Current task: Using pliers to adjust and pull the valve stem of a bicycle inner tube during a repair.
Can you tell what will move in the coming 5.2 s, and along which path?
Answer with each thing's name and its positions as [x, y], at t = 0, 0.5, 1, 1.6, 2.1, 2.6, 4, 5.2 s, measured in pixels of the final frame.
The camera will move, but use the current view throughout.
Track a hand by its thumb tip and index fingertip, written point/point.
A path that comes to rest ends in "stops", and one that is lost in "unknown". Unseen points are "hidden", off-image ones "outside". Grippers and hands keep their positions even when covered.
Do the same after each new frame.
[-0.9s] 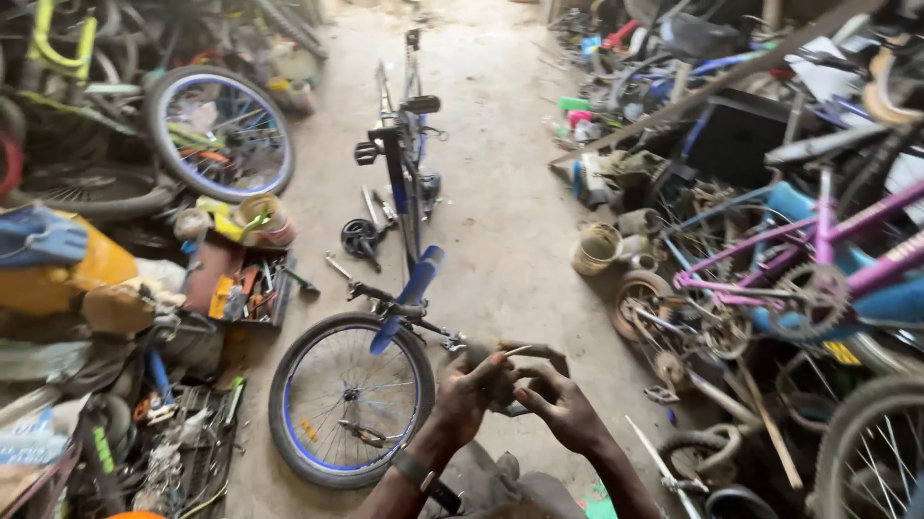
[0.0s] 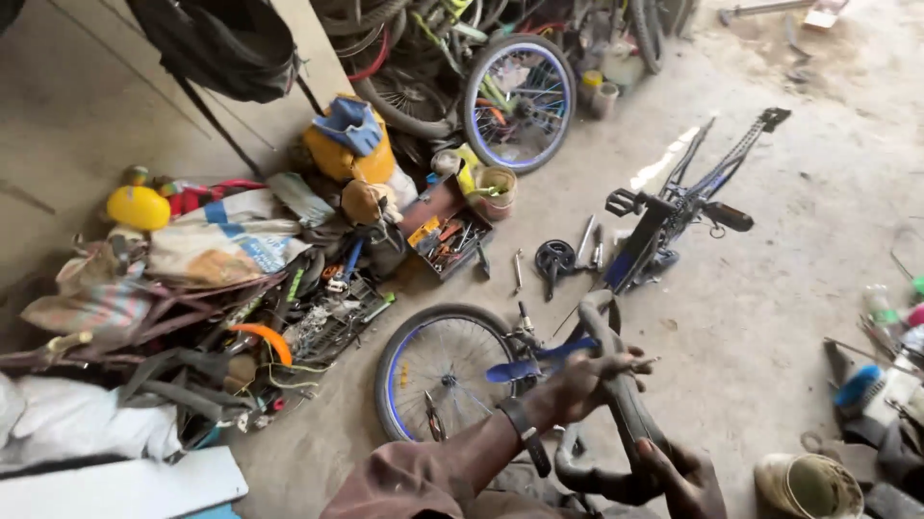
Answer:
gray-black bicycle inner tube: [624, 396] [678, 356] [742, 368] [731, 328] [703, 335] [689, 337] [722, 343] [794, 316]
small thin stick: [648, 360] hidden hidden hidden hidden hidden hidden [825, 309]
left hand: [631, 357]/[641, 356] [688, 321]/[676, 307] [741, 329]/[726, 312] [771, 327]/[756, 310] [732, 335]/[723, 332] [713, 337]/[706, 323] [753, 338]/[741, 342] [833, 309]/[820, 304]
right hand: [643, 442]/[655, 476] [723, 364]/[714, 375] [766, 338]/[765, 354] [764, 317]/[772, 334] [738, 325]/[745, 342] [718, 327]/[726, 345] [754, 326]/[762, 343] [846, 294]/[827, 306]

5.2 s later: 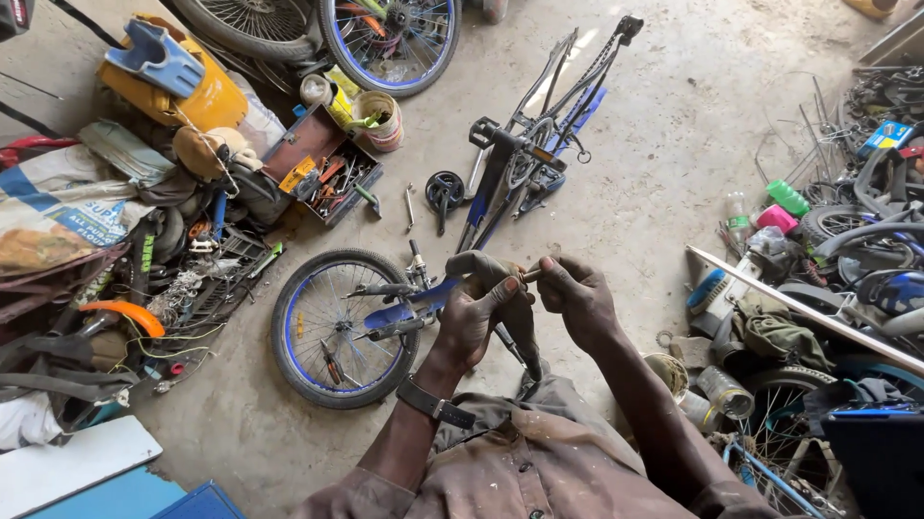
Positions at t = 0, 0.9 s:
gray-black bicycle inner tube: [498, 285] [482, 267]
small thin stick: [530, 274] [493, 229]
left hand: [522, 279]/[521, 271] [470, 240]/[471, 235]
right hand: [546, 258]/[533, 271] [517, 240]/[510, 231]

